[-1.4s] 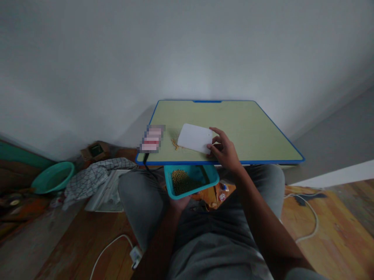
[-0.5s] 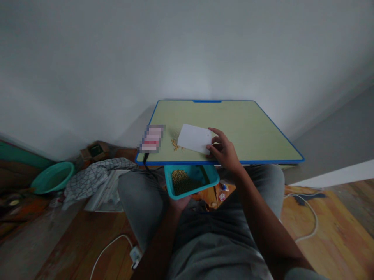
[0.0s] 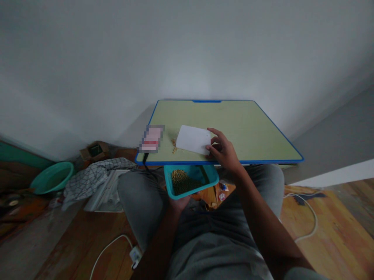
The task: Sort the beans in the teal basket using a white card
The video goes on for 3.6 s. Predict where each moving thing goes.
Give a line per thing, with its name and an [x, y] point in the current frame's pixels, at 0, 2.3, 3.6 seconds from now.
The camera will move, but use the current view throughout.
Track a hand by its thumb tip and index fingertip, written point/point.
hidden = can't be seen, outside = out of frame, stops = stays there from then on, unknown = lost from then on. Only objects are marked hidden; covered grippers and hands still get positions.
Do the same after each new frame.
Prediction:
white card: [194, 139] [191, 142] [190, 148]
right hand: [206, 148]/[206, 129] [204, 149]/[203, 131] [203, 153]/[201, 136]

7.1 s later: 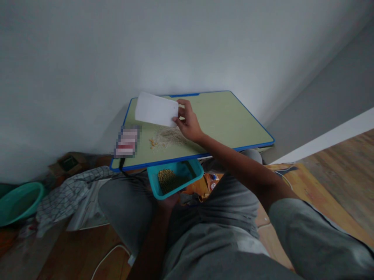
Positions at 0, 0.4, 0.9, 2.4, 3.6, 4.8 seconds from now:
white card: [157, 110] [156, 107] hidden [174, 116] [164, 127] [163, 130]

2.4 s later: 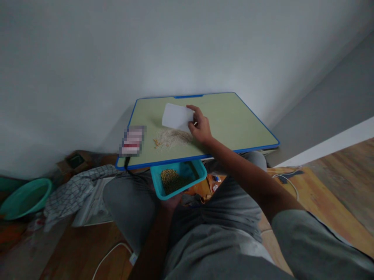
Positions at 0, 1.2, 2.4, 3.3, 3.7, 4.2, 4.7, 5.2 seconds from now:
white card: [178, 117] [168, 128] [167, 131] [165, 136] [165, 137] [165, 137] [164, 144] [163, 149]
teal plastic basket of beans: [178, 177] [179, 178] [179, 178] [180, 179] [180, 179] [173, 178] [167, 179] [167, 179]
left hand: [164, 180]/[170, 175] [164, 181]/[172, 175] [164, 180]/[172, 174] [165, 181]/[171, 175] [165, 181]/[171, 175] [159, 180]/[167, 173] [154, 180]/[163, 172] [154, 179]/[162, 171]
right hand: [189, 124]/[186, 106] [181, 132]/[174, 115] [177, 133]/[172, 118] [177, 136]/[170, 121] [176, 138]/[169, 123] [178, 140]/[170, 124] [178, 147]/[169, 132] [177, 153]/[168, 136]

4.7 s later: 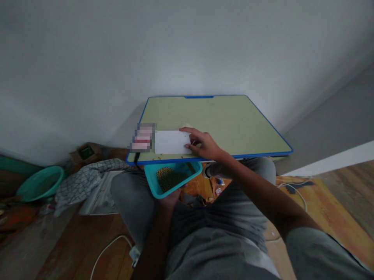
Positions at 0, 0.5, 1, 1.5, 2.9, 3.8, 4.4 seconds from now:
white card: [173, 142] [171, 147] [186, 130] [218, 145] [183, 133] stops
teal plastic basket of beans: [172, 177] [172, 177] [182, 178] [201, 178] hidden [181, 178] [181, 177]
left hand: [160, 177]/[169, 169] [159, 176]/[168, 168] [167, 178]/[174, 173] [182, 176]/[188, 173] unknown
right hand: [187, 146]/[179, 130] [185, 152]/[177, 134] [198, 139]/[199, 121] [230, 149]/[228, 135] [195, 140]/[191, 123] stops

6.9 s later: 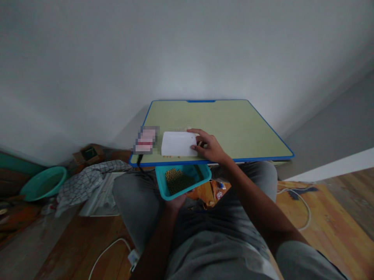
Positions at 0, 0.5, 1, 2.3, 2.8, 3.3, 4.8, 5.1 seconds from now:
white card: [179, 144] [179, 145] [181, 145] [195, 147] [176, 149] [173, 150] [198, 127] [190, 125]
right hand: [192, 147]/[186, 132] [191, 148]/[186, 132] [194, 149]/[190, 134] [210, 152]/[207, 137] [191, 153]/[184, 138] [188, 152]/[182, 137] [209, 136]/[210, 120] [201, 133]/[200, 117]

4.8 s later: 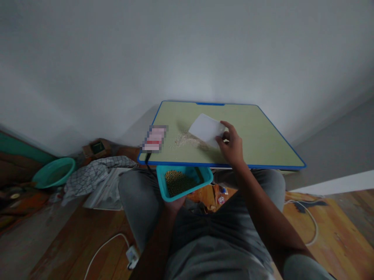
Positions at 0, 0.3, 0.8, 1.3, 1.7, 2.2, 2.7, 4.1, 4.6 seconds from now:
white card: [206, 129] [198, 127] [191, 134] [188, 136] [187, 138] [185, 141] [185, 142] [184, 150] [178, 152]
right hand: [217, 139]/[219, 123] [210, 136]/[209, 119] [203, 140]/[198, 124] [201, 142]/[196, 125] [201, 144]/[195, 127] [199, 146]/[193, 130] [200, 147]/[193, 131] [199, 153]/[191, 139] [194, 154]/[185, 141]

